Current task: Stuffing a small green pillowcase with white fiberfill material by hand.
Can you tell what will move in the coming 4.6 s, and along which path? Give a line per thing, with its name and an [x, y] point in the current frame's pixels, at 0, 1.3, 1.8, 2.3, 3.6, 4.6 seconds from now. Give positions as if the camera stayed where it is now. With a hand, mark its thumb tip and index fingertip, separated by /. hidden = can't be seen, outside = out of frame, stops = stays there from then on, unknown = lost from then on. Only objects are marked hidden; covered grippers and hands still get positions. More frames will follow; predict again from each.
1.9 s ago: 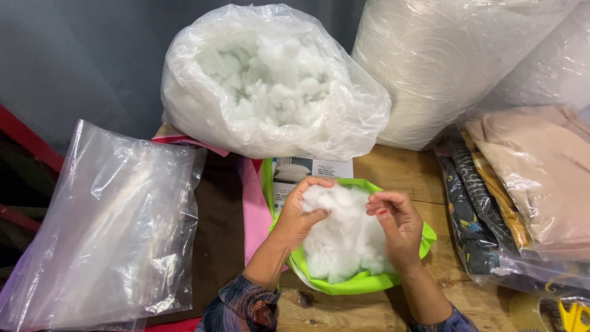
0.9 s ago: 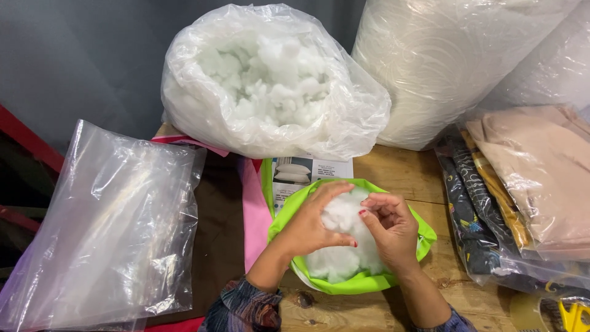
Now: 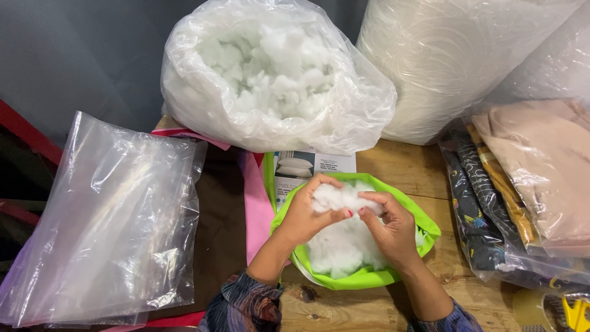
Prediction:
clump of white fiberfill: [339, 198] [304, 189] [295, 180] [305, 186] [317, 191] [323, 193]
left hand: [348, 215]/[339, 188] [323, 195]/[318, 183] [310, 180]/[297, 172] [324, 188]/[311, 178] [331, 196]/[324, 179] [331, 205]/[332, 174]
right hand: [361, 209]/[364, 193] [396, 189]/[404, 183] [392, 191]/[391, 190] [369, 207]/[360, 191] [385, 193]/[385, 192] [347, 219]/[337, 209]

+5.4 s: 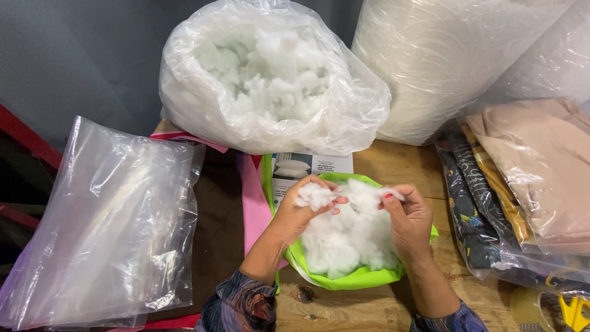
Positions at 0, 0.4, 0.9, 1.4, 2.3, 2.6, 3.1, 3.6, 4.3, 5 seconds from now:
clump of white fiberfill: [321, 196] [328, 203] [328, 204] [305, 188] [335, 202] [324, 197] [330, 212] [318, 199] [321, 205] [313, 196]
left hand: [336, 206]/[328, 190] [342, 218]/[330, 200] [344, 216]/[340, 202] [317, 192]/[318, 172] [338, 216]/[345, 188] [321, 217]/[336, 181] [330, 229]/[351, 195] [323, 207]/[326, 197] [321, 220]/[333, 195] [316, 202]/[321, 183]
right hand: [387, 195]/[389, 195] [355, 214]/[363, 209] [359, 210]/[365, 196] [344, 217]/[341, 202] [366, 209]/[365, 207] [393, 198]/[390, 200] [338, 230]/[337, 215] [394, 195]/[390, 193] [332, 228]/[333, 204] [350, 211]/[348, 192]

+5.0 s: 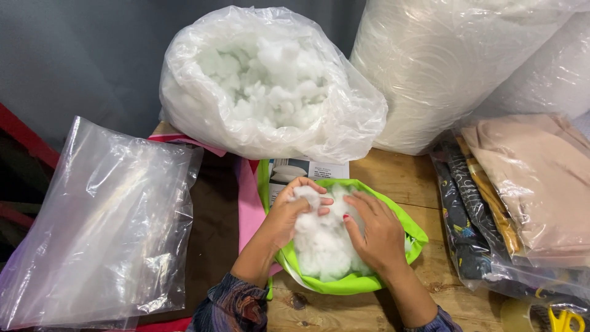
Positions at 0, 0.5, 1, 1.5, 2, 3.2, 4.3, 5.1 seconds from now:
clump of white fiberfill: [310, 201] [311, 202] [339, 212] [331, 200] [303, 183] [333, 207] [346, 200] [346, 206]
left hand: [313, 207]/[318, 188] [317, 196]/[317, 183] [333, 225]/[336, 190] [323, 209]/[324, 184] [299, 187]/[293, 164] [330, 212]/[332, 182] [320, 213]/[335, 180] [338, 220]/[331, 202]
right hand: [346, 217]/[345, 198] [350, 225]/[348, 207] [361, 215]/[359, 213] [401, 196]/[399, 200] [421, 192]/[422, 196] [331, 230]/[331, 211] [388, 201]/[398, 191] [352, 228]/[367, 207]

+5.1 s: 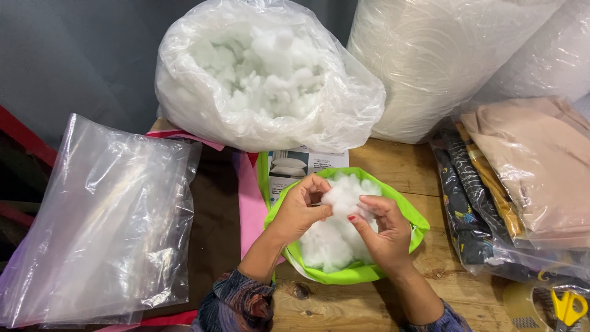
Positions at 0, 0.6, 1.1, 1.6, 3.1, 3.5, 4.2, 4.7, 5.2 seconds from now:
clump of white fiberfill: [345, 196] [343, 200] [343, 197] [342, 193] [339, 205] [348, 200] [352, 208] [360, 209] [414, 189]
left hand: [338, 210]/[330, 193] [343, 210]/[341, 191] [343, 211]/[339, 171] [333, 196]/[331, 194] [344, 220]/[344, 187] [332, 210]/[338, 177] [344, 219]/[347, 205] [342, 212]/[340, 203] [311, 181]/[304, 172]
right hand: [351, 218]/[366, 197] [349, 213]/[360, 193] [345, 213]/[358, 189] [361, 203]/[360, 201] [342, 220]/[350, 195] [376, 203]/[378, 201] [348, 219]/[358, 213] [368, 208]/[380, 207] [414, 186]/[429, 187]

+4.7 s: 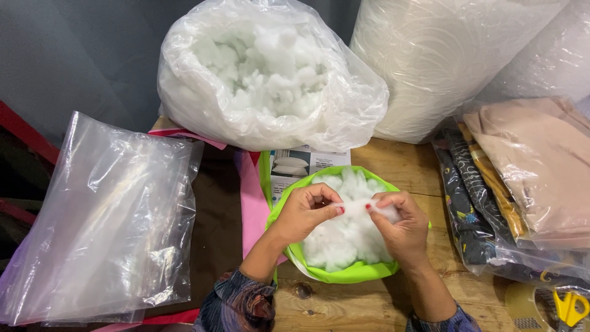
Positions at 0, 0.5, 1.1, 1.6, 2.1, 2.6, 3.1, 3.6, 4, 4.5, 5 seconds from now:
clump of white fiberfill: [361, 208] [416, 188] hidden hidden hidden hidden hidden hidden hidden hidden hidden
left hand: [343, 211]/[341, 202] [312, 179]/[305, 171] [345, 245]/[339, 209] [349, 212]/[342, 197] [333, 216]/[329, 194] [339, 262]/[343, 203] [324, 240]/[334, 202] [342, 259]/[334, 198] [331, 251]/[332, 198] [351, 245]/[342, 207] [279, 116]/[263, 66]
right hand: [369, 208]/[381, 206] [416, 186]/[430, 186] [344, 225]/[346, 204] [367, 202]/[371, 190] [340, 219]/[341, 197] [341, 241]/[341, 198] [342, 243]/[340, 201] [336, 225]/[337, 192] [337, 225]/[338, 197] [345, 219]/[339, 190] [299, 106]/[298, 54]

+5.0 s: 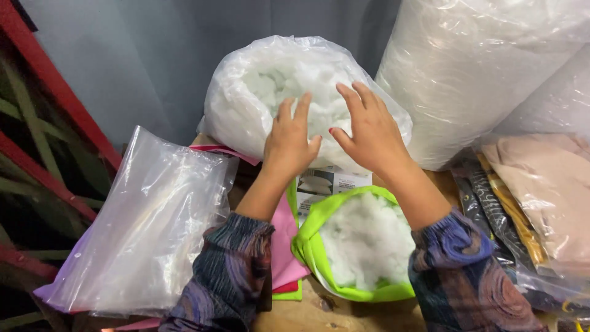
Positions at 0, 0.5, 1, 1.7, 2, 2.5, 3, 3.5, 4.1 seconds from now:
clump of white fiberfill: [324, 103] [319, 100] [338, 69] [340, 155] [356, 190] [347, 206] [353, 207] [351, 208] [359, 213]
left hand: [316, 139]/[307, 95] [301, 110]/[307, 102] [333, 77]/[336, 72] [323, 166]/[325, 167] [344, 190]/[344, 185] [342, 199]/[347, 189] [340, 191]/[367, 187] [349, 205]/[348, 195] [353, 205]/[347, 196]
right hand: [336, 132]/[340, 87] [320, 118]/[313, 105] [354, 82]/[358, 70] [334, 200]/[332, 186] [373, 181]/[389, 151] [346, 211]/[351, 202] [336, 220]/[348, 222] [361, 220]/[365, 199] [363, 266]/[382, 223]

